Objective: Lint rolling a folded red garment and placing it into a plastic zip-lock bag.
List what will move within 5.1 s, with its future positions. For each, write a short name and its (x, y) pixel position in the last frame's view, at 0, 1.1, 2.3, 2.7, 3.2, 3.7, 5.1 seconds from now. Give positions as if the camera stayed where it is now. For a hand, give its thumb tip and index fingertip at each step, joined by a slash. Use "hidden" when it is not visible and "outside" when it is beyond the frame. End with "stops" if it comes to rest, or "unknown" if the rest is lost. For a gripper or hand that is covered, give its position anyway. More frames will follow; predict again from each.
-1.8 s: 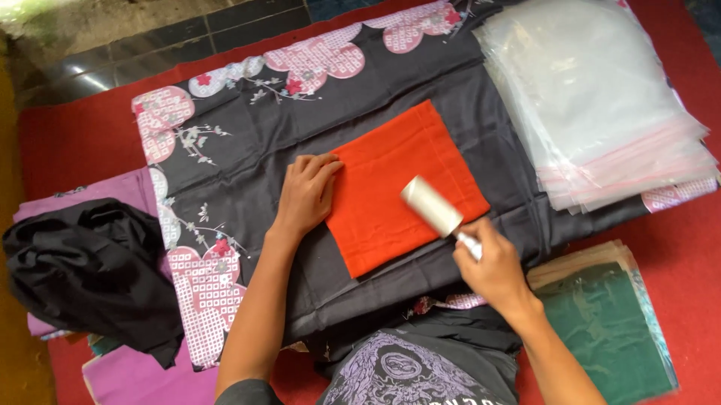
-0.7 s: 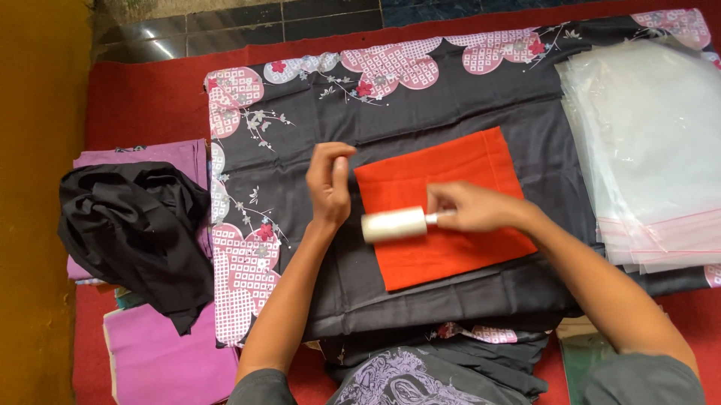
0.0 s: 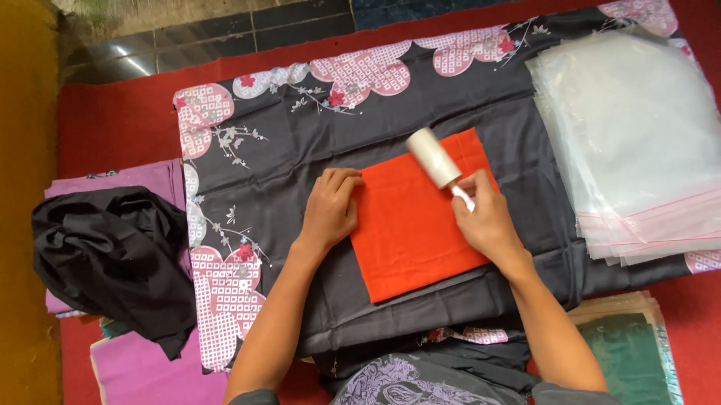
folded red garment: (421, 216) (421, 216) (489, 246) (455, 228) (424, 208) stops
white lint roller: (440, 168) (365, 269) outside (637, 60) (471, 140) (429, 173) (454, 232)
left hand: (344, 195)/(360, 186) (345, 201)/(363, 188) (383, 235)/(399, 230) (366, 192)/(357, 210) (364, 175)/(364, 163) (370, 178)/(373, 154) (373, 179)/(375, 156)
right hand: (456, 200)/(461, 185) (388, 295)/(385, 282) (634, 257)/(687, 270) (548, 124)/(551, 123) (474, 174)/(490, 168) (447, 206)/(449, 191) (472, 269)/(476, 254)

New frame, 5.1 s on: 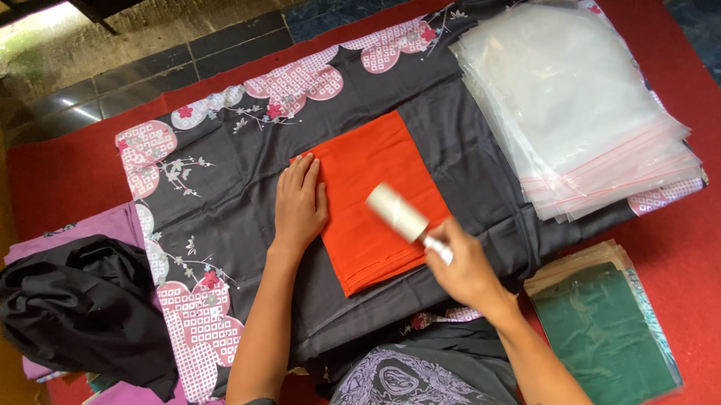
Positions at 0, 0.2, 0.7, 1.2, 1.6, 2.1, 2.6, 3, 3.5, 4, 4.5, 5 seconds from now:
white lint roller: (407, 220) (414, 229) (435, 235) (428, 265) (395, 229) (364, 242) (331, 187) (346, 154) (389, 137) (435, 162) (446, 171) (468, 174)
left hand: (321, 184)/(319, 161) (321, 184)/(319, 161) (322, 183)/(319, 160) (322, 184)/(317, 161) (323, 184)/(318, 160) (313, 180)/(311, 158) (268, 183)/(279, 177) (312, 186)/(310, 160) (314, 188)/(309, 161) (309, 199)/(299, 177) (335, 267)/(316, 238) (346, 250)/(329, 231)
right hand: (429, 252)/(431, 237) (432, 263)/(434, 249) (452, 267)/(455, 255) (454, 283)/(457, 276) (423, 249)/(425, 239) (399, 251)/(399, 244) (369, 184)/(364, 179) (375, 175)/(375, 161) (412, 165)/(415, 153) (442, 197)/(453, 195) (449, 218)/(456, 207) (467, 207)/(479, 204)

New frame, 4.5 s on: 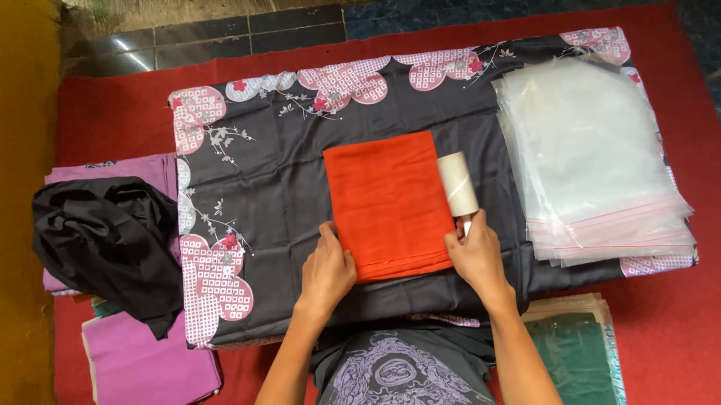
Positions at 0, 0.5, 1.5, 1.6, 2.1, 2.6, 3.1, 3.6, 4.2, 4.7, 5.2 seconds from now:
white lint roller: (461, 196) (477, 203) (654, 205) (656, 203) (671, 173) (692, 150) (597, 148) (590, 163) stops
clear plastic zip-lock bag: hidden hidden (588, 148) (588, 148) (595, 147) (572, 137) (406, 127) (367, 116) (370, 114) (365, 115) (364, 111)
left hand: (343, 256)/(332, 226) (357, 244)/(346, 223) (596, 218)/(589, 211) (593, 212)/(587, 211) (590, 201)/(598, 196) (529, 177)/(532, 181) (370, 199)/(381, 196) (340, 190)/(344, 185) (317, 165)/(316, 157) (314, 149)/(311, 156) (310, 145)/(309, 154)
right hand: (453, 237)/(462, 229) (472, 231)/(483, 231) (648, 240)/(666, 231) (650, 238)/(669, 228) (661, 209)/(686, 196) (686, 189)/(708, 176) (562, 178)/(588, 161) (415, 176)/(419, 167) (432, 140)/(451, 129) (427, 152)/(432, 132) (412, 164)/(424, 139)

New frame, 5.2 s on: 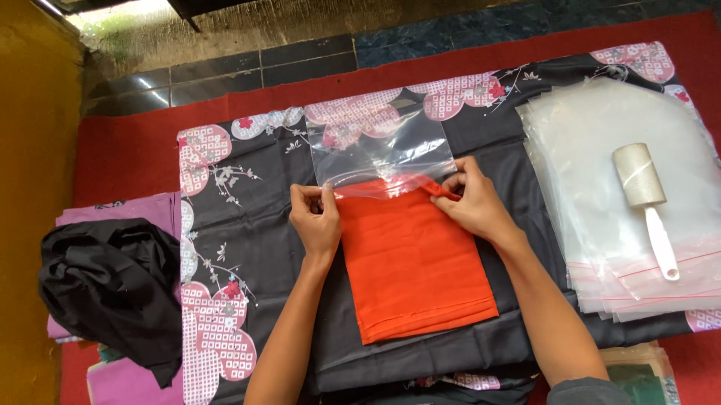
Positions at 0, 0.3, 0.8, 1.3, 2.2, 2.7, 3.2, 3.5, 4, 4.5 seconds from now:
left hand: (324, 186)/(322, 195) (321, 186)/(320, 195) (323, 187)/(320, 194) (325, 192)/(319, 196) (330, 191)/(328, 189) (330, 195)/(330, 186) (335, 214)/(328, 194) (346, 203)/(330, 193) (347, 203)/(330, 191) (343, 208)/(328, 184)
right hand: (436, 202)/(448, 175) (439, 237)/(430, 225) (439, 252)/(439, 246) (448, 236)/(456, 225) (429, 205)/(436, 199) (436, 187)/(446, 181) (436, 188)/(445, 182) (436, 192)/(443, 184) (436, 189)/(444, 183) (442, 178)/(444, 172)

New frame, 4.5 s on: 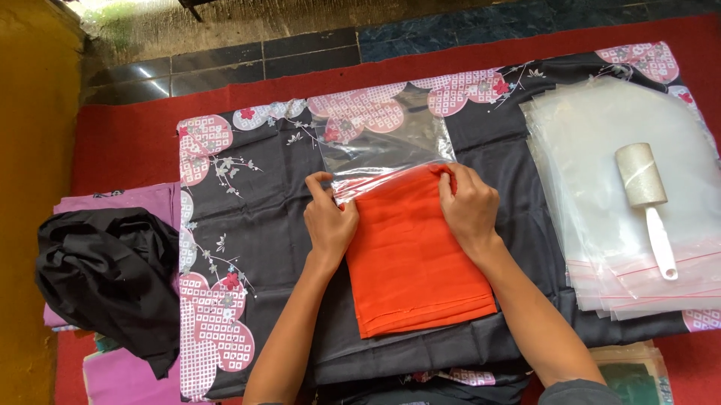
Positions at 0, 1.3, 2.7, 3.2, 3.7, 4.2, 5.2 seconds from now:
folded red garment: (415, 252) (414, 251) (414, 236) (416, 229) (414, 226) (413, 220) (409, 206)
clear plastic zip-lock bag: (385, 138) (395, 142) (397, 152) stops
left hand: (345, 204)/(330, 179) (347, 200)/(330, 178) (357, 196)/(341, 188) (356, 202)/(342, 183) (356, 211)/(345, 184) (360, 215)/(344, 185) (359, 205)/(344, 188)
right hand: (445, 175)/(447, 169) (447, 177)/(459, 156) (453, 174)/(467, 164) (455, 180)/(469, 162) (451, 186)/(464, 169) stops

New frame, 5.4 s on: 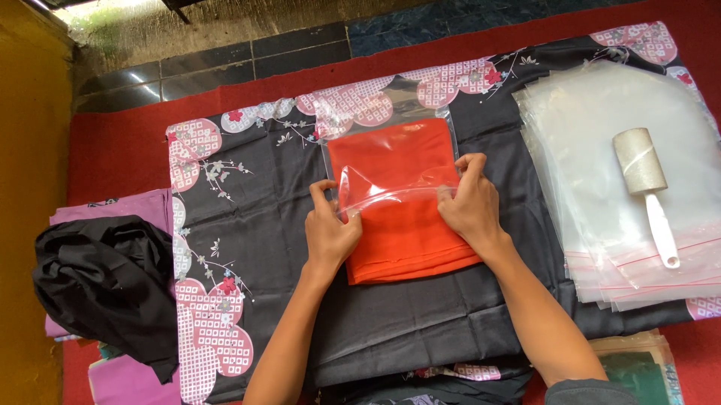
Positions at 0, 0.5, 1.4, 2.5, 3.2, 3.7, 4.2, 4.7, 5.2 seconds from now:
folded red garment: (401, 201) (399, 191) (395, 177) (389, 162) (388, 159) stops

